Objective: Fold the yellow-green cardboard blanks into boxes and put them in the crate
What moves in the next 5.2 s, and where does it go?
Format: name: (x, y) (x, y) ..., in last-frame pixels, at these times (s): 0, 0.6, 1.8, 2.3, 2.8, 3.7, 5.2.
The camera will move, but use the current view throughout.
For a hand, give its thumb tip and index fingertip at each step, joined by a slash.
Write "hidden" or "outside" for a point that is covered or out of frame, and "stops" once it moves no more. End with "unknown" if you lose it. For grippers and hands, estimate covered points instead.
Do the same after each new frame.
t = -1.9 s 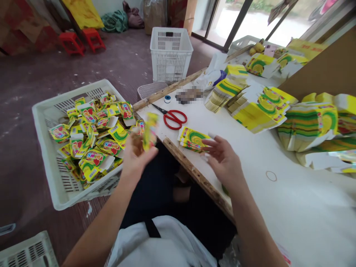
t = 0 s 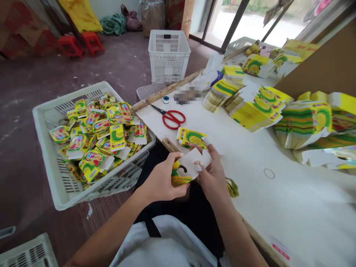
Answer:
yellow-green cardboard box: (192, 138) (192, 138) (192, 138) (182, 142) (167, 157) (182, 157) (185, 165)
left hand: (187, 185)/(185, 157) (182, 179)/(181, 160) (141, 132)/(113, 120) (169, 157)/(169, 142) unknown
right hand: (195, 158)/(207, 139) (181, 168)/(182, 152) (205, 146)/(202, 137) (189, 157)/(198, 142) (171, 173)/(174, 160) (195, 157)/(212, 133) (189, 165)/(178, 148)

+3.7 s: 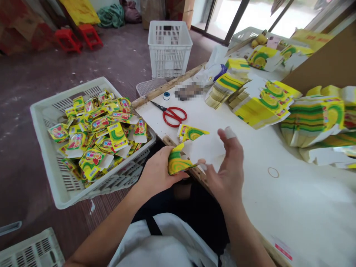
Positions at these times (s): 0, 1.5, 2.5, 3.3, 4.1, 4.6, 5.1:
yellow-green cardboard box: (184, 158) (187, 167) (182, 166) (147, 143) (96, 146) stops
yellow-green cardboard box: (192, 133) (192, 133) (192, 133) (192, 133) (176, 142) (163, 149) (157, 156)
left hand: (188, 174)/(179, 151) (191, 179)/(183, 151) (182, 179)/(185, 157) (156, 152)/(143, 134) (177, 162)/(171, 137) (172, 149)/(175, 151) (163, 156)/(162, 157)
right hand: (197, 158)/(215, 132) (191, 167)/(179, 148) (185, 176)/(175, 172) (198, 157)/(199, 141) (187, 157)/(194, 144) (170, 172)/(177, 164) (163, 175)/(169, 162)

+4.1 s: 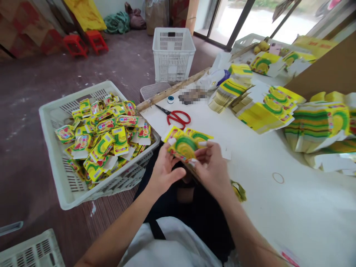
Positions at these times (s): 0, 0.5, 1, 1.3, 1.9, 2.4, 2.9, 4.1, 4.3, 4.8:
yellow-green cardboard box: (182, 145) (169, 151) (164, 157) (169, 162) (176, 157) (193, 144) (183, 159) (188, 170) (189, 169) (185, 169)
left hand: (183, 165)/(175, 140) (178, 152)/(180, 153) (168, 158)/(167, 159) (169, 152)/(165, 157) (156, 147)/(170, 154) (154, 150)/(155, 139) (187, 170)/(182, 157) (186, 178)/(186, 162) (188, 177)/(190, 153) (188, 177)/(191, 157)
right hand: (191, 160)/(198, 147) (175, 174)/(181, 166) (168, 177)/(174, 165) (175, 174)/(174, 172) (178, 170)/(181, 170) (199, 159)/(192, 155) (195, 164)/(194, 148) (194, 157)/(180, 148) (197, 153)/(187, 147) (185, 173)/(182, 150)

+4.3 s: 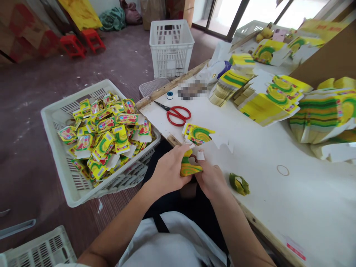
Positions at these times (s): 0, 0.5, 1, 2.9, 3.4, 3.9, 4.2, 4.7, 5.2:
yellow-green cardboard box: (190, 164) (186, 165) (191, 167) (141, 138) stops
yellow-green cardboard box: (199, 134) (199, 134) (199, 134) (203, 132) (169, 155) (165, 161) (182, 154) (183, 162) (185, 170)
left hand: (189, 172)/(191, 148) (189, 173)/(192, 152) (187, 180)/(189, 155) unknown
right hand: (197, 148)/(188, 142) (186, 168)/(182, 146) (190, 177)/(181, 174) (211, 146)/(218, 130) (185, 168)/(190, 151) (172, 178)/(172, 165) (201, 160)/(189, 156) (192, 162)/(200, 139) (182, 173)/(176, 153)

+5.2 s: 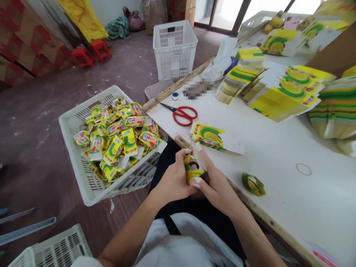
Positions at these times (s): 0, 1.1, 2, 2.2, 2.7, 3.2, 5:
yellow-green cardboard box: (194, 169) (188, 164) hidden hidden hidden hidden hidden
yellow-green cardboard box: (208, 136) (208, 136) (206, 135) (207, 136) (207, 134) (181, 134) (193, 166)
left hand: (197, 183)/(196, 158) (192, 180)/(187, 157) (143, 141)/(134, 131) (123, 131)/(113, 122) (113, 121)/(101, 118) (161, 139)/(168, 124) (200, 186)/(197, 156)
right hand: (191, 172)/(184, 153) (197, 157)/(197, 145) (217, 144)/(215, 138) (216, 144)/(215, 137) (217, 144)/(217, 134) (195, 149)/(203, 139) unknown

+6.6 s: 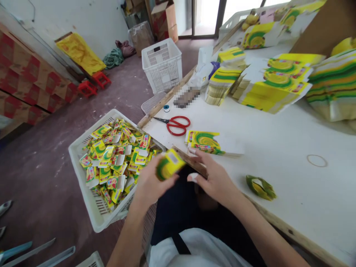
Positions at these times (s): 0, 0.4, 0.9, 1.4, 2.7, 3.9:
yellow-green cardboard box: (170, 164) (126, 151) stops
yellow-green cardboard box: (204, 142) (203, 140) (198, 136) (167, 169) (184, 174) (185, 174)
left hand: (173, 172)/(164, 155) (157, 160)/(143, 147) (178, 172)/(172, 154) (158, 159)/(165, 160) (193, 186)/(185, 163) (186, 189)/(183, 165)
right hand: (193, 170)/(191, 150) (217, 149)/(212, 138) (207, 154)/(211, 136) (178, 187)/(173, 177) (197, 171)/(192, 155) (198, 182)/(185, 177)

